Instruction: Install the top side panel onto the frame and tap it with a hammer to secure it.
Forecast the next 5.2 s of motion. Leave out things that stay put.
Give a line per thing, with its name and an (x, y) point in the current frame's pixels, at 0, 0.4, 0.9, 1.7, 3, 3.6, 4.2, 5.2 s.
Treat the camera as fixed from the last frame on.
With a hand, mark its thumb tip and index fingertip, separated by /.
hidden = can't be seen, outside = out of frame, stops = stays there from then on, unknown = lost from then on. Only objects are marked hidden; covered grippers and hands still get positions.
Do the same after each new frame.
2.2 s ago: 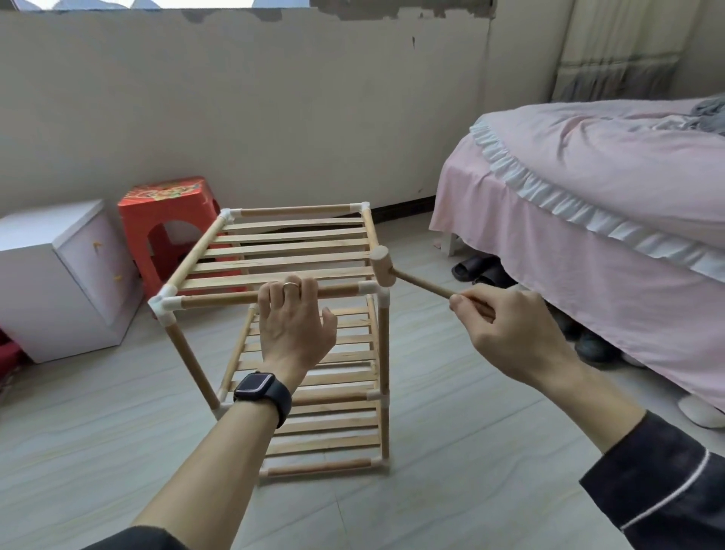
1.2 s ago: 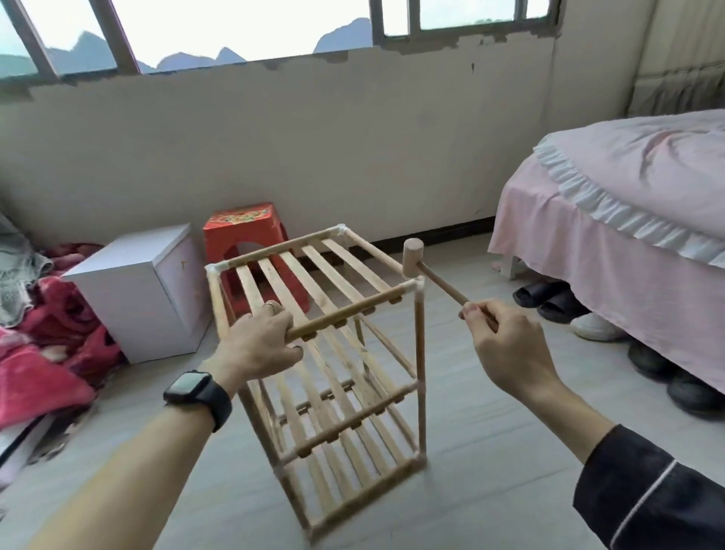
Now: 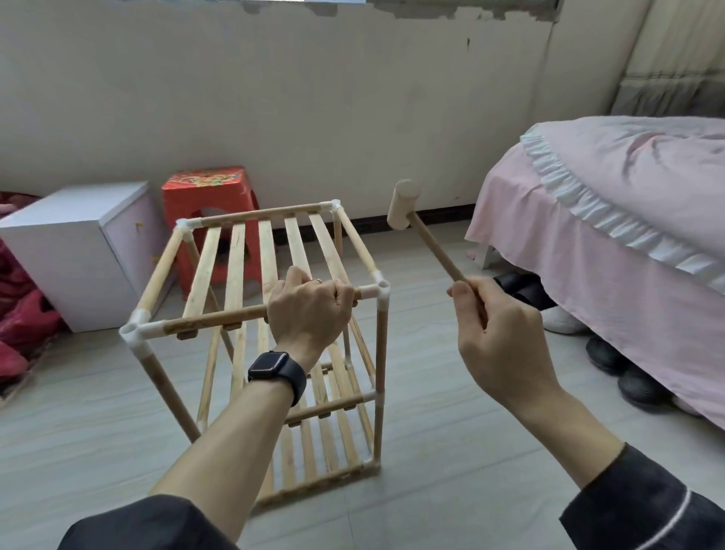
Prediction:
three-tier slatted wooden rack: (283, 346) (282, 348) (281, 349) (285, 373) (285, 357) (335, 337) (381, 377) (393, 365)
small wooden mallet: (433, 244) (415, 293) (410, 297) (411, 254) (426, 246) (417, 285) (382, 337) (425, 506)
left hand: (338, 280)/(324, 315) (340, 279)/(324, 316) (335, 286)/(325, 322) (206, 320)/(221, 314) (343, 307)/(323, 283) (319, 237)/(306, 235) (280, 335)/(276, 342) (387, 403)/(385, 392)
right hand: (452, 287)/(449, 310) (444, 313)/(445, 337) (442, 318)/(446, 346) (436, 281)/(428, 306) (450, 266)/(438, 289) (439, 308)/(428, 330) (414, 353)/(407, 361) (419, 503)/(425, 515)

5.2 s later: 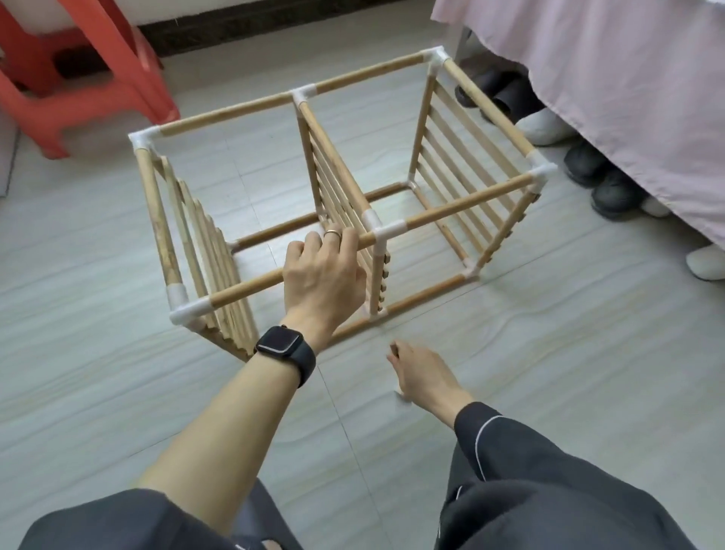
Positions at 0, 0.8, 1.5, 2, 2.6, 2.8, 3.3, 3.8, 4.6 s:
three-tier slatted wooden rack: (346, 210) (342, 223) (323, 250) (319, 245) (319, 251) (311, 298) (306, 300) (308, 291) (298, 301)
small wooden mallet: (395, 352) (397, 318) (342, 283) (369, 271) (354, 302) (369, 217) (294, 173) (281, 107) (75, 203)
left hand: (341, 261)/(338, 248) (337, 265)/(338, 254) (297, 286)/(291, 291) (292, 279)/(284, 299) (294, 286)/(285, 300) (299, 384)/(285, 384) (295, 253)/(284, 240) (295, 253)/(284, 239) (98, 315)/(85, 319)
right hand: (389, 351)/(396, 359) (401, 290)/(399, 313) (395, 313)/(373, 314) (415, 338)/(394, 372) (406, 333)/(409, 387) (424, 260)/(410, 312) (334, 195)/(336, 233) (318, 166)/(331, 194) (133, 219)/(160, 253)

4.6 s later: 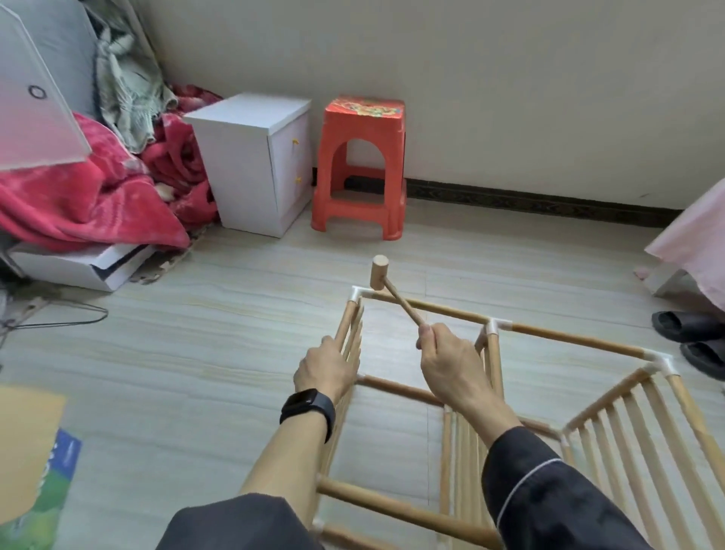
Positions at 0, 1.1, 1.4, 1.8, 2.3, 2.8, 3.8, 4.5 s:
three-tier slatted wooden rack: (481, 437) (477, 432) (487, 432) (492, 437) (492, 431) (491, 390) (499, 400) (514, 394)
small wooden mallet: (399, 297) (443, 294) (646, 343) outside (719, 383) outside outside (689, 418)
left hand: (345, 359)/(333, 356) (346, 341)/(334, 319) (496, 361)/(472, 337) (525, 426)/(513, 381) (523, 425)/(511, 387) (555, 384)/(544, 370) (594, 481)/(600, 483) (500, 426)/(493, 383)
right hand: (425, 322)/(420, 347) (473, 325)/(469, 351) (699, 382)/(683, 416) outside outside outside outside outside

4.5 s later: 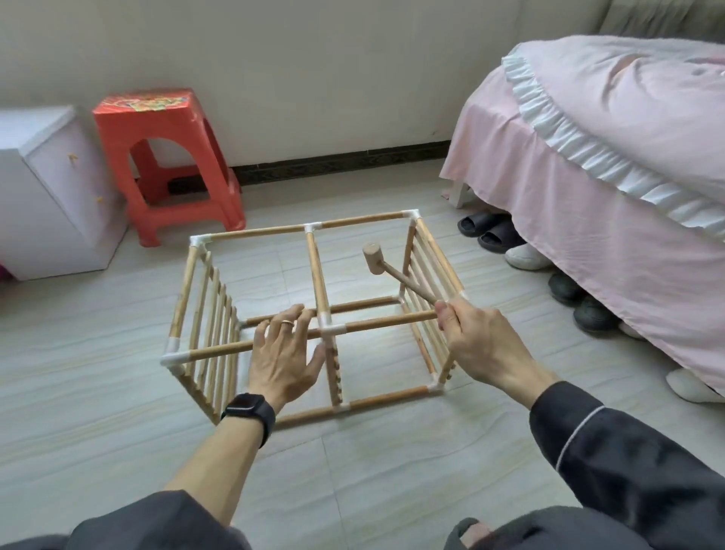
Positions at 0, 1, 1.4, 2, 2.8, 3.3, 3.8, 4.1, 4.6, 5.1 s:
three-tier slatted wooden rack: (325, 318) (319, 306) (317, 308) (325, 299) (329, 321) (339, 342) (336, 339) (333, 333) stops
small wooden mallet: (404, 280) (208, 354) (271, 292) (370, 222) (311, 247) (322, 270) (235, 278) (223, 271) (218, 271) (213, 264)
left hand: (321, 347)/(308, 316) (211, 371)/(215, 372) (205, 360)/(219, 375) (204, 329)/(219, 344) (188, 291)/(194, 304) (218, 312)/(214, 331) (206, 350)/(202, 349) (210, 348)/(207, 347) stops
right hand: (440, 300)/(444, 328) (240, 370)/(258, 393) (296, 326)/(298, 355) (380, 255)/(365, 269) (330, 274)/(324, 292) (340, 296)/(340, 314) (265, 289)/(272, 310) (255, 275)/(255, 303) (241, 279)/(251, 299) (239, 272)/(253, 289)

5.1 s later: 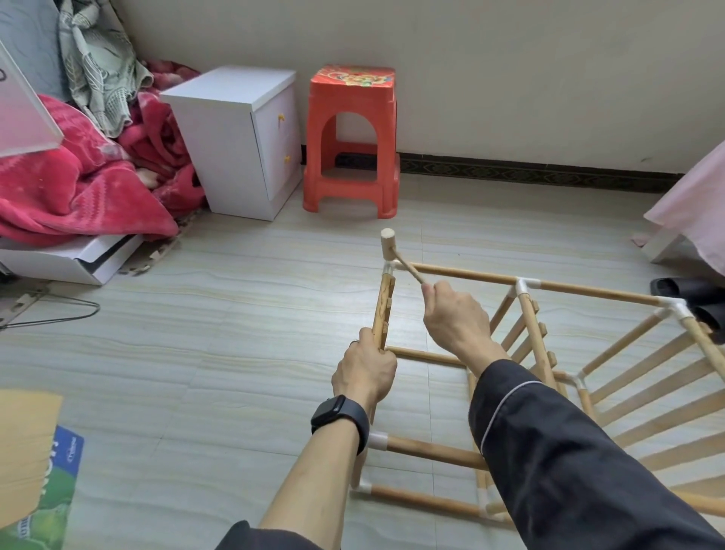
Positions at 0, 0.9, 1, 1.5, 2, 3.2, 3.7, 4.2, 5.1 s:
three-tier slatted wooden rack: (527, 388) (504, 407) (504, 407) (508, 401) (507, 400) (495, 402) (496, 399) (494, 388) (502, 382)
small wooden mallet: (406, 264) (552, 296) (560, 301) (560, 292) (584, 246) outside outside (721, 337) outside
left hand: (381, 351)/(376, 346) (368, 339)/(354, 296) (432, 335)/(415, 301) (526, 378)/(515, 365) (522, 380)/(513, 366) (504, 380)/(500, 369) (502, 378)/(496, 370) (501, 367)/(494, 357) (571, 450)/(530, 435)
right hand: (430, 282)/(436, 303) (579, 322)/(569, 347) (585, 328)/(574, 353) (589, 325)/(577, 347) (597, 298)/(584, 313) outside outside outside outside

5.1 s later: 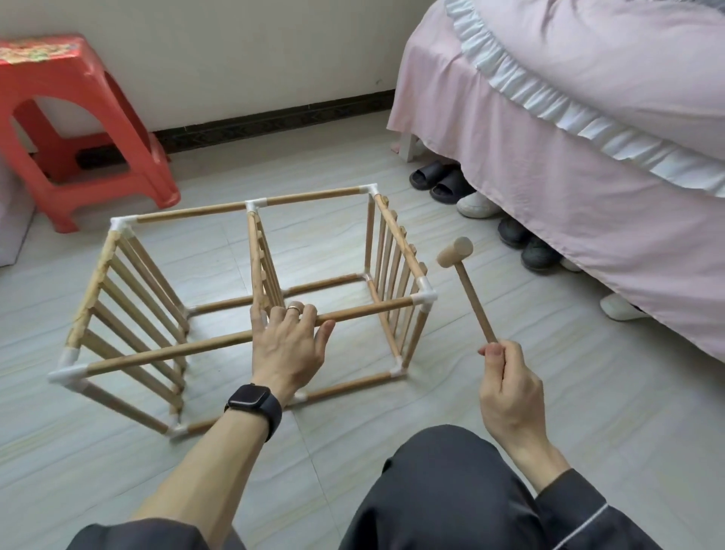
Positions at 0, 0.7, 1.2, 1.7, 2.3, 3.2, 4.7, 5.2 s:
three-tier slatted wooden rack: (266, 301) (277, 292) (286, 279) (277, 281) (253, 287) (249, 284) (278, 238) (245, 227)
small wooden mallet: (471, 295) (443, 304) (352, 300) (342, 269) (207, 298) (165, 330) (449, 119) outside
left hand: (327, 322)/(308, 329) (354, 303)/(338, 294) (259, 347)/(243, 312) (247, 370)/(237, 316) (168, 364)/(113, 348) (148, 373)/(149, 384) (338, 206)/(309, 240) (218, 164)/(223, 201)
right hand: (495, 346)/(480, 356) (469, 339)/(470, 362) (382, 333)/(382, 349) (369, 316)/(373, 334) (254, 319)/(262, 340) (214, 343)/(239, 356) (439, 157)/(424, 176) (253, 75)/(253, 109)

